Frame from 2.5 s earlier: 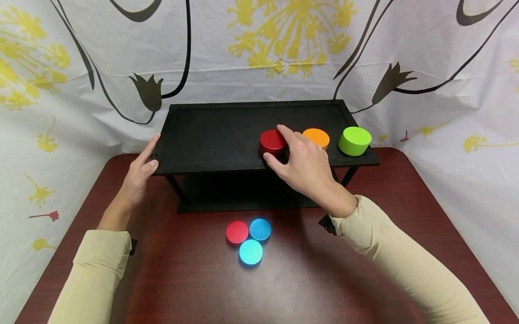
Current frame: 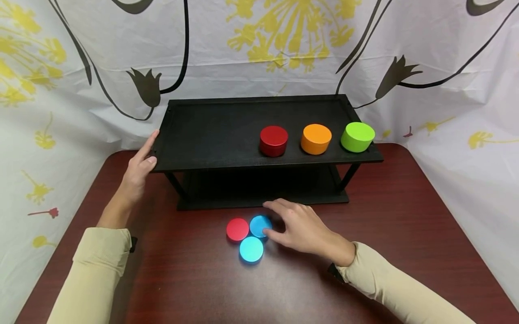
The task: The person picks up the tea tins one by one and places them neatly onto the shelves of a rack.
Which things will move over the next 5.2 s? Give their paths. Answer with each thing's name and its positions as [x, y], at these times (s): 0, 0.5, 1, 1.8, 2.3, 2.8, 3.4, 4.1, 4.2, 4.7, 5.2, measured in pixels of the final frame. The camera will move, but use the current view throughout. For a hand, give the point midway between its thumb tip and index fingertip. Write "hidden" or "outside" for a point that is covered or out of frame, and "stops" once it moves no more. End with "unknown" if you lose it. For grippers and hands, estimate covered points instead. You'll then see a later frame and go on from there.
blue round tea tin: [260, 227] [260, 227] [261, 228] [262, 224] [261, 216] [246, 205] [236, 192] [230, 176] [230, 175] [225, 169] [223, 162]
right hand: [267, 219] [265, 225] [264, 227] [266, 223] [264, 216] [250, 205] [242, 191] [235, 174] [234, 173] [230, 167] [227, 160]

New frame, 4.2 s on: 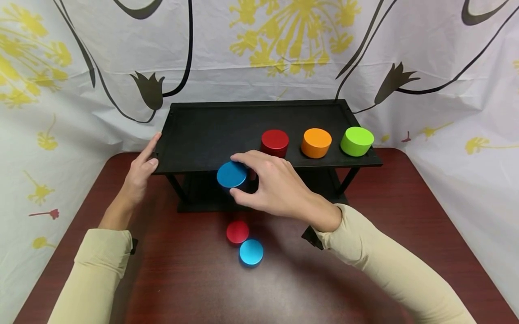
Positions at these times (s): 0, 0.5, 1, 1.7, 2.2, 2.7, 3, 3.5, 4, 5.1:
blue round tea tin: [232, 177] [228, 171] [226, 164] [224, 154] [223, 149] [225, 146] stops
right hand: [236, 175] [232, 169] [230, 162] [228, 151] [227, 146] [229, 142] [230, 142] [231, 143] [232, 140] [244, 205]

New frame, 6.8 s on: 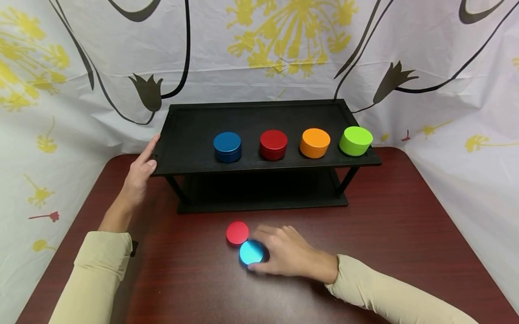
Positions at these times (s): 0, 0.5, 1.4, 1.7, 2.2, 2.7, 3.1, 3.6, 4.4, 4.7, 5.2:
blue round tea tin: [251, 254] [251, 254] [244, 248] [240, 242] [225, 219] [210, 199] [198, 180] [190, 162] [191, 149] stops
right hand: [253, 254] [254, 256] [246, 249] [241, 242] [227, 219] [212, 201] [201, 182] [191, 162] [191, 148] stops

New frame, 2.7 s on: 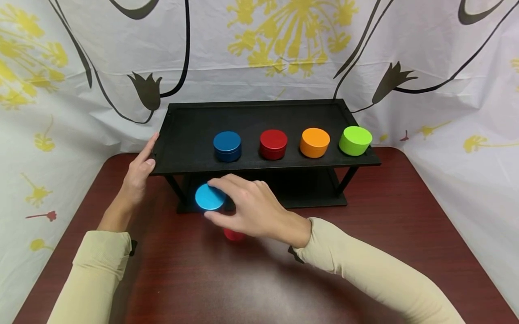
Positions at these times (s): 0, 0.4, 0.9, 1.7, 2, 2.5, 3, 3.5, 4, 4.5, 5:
blue round tea tin: [210, 198] [198, 179] [190, 161] [191, 148] stops
right hand: [212, 200] [201, 182] [191, 162] [191, 147] [190, 147] [190, 146] [191, 145] [185, 162] [196, 201] [218, 218] [229, 229]

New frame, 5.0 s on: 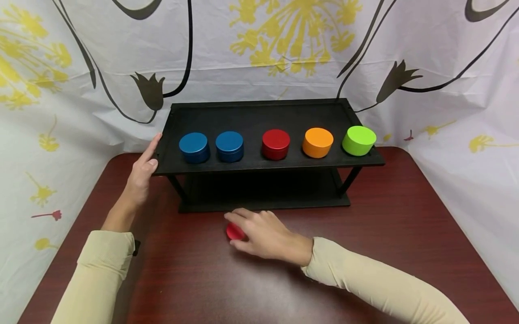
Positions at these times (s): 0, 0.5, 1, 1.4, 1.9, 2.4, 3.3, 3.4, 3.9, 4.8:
red round tea tin: [237, 231] [237, 232] [237, 232] [235, 232] [213, 222] [183, 197] [162, 148] [159, 147] [158, 146] [163, 150]
right hand: [232, 229] [237, 231] [237, 232] [235, 232] [215, 224] [186, 200] [163, 149] [161, 147] [159, 147] [165, 153]

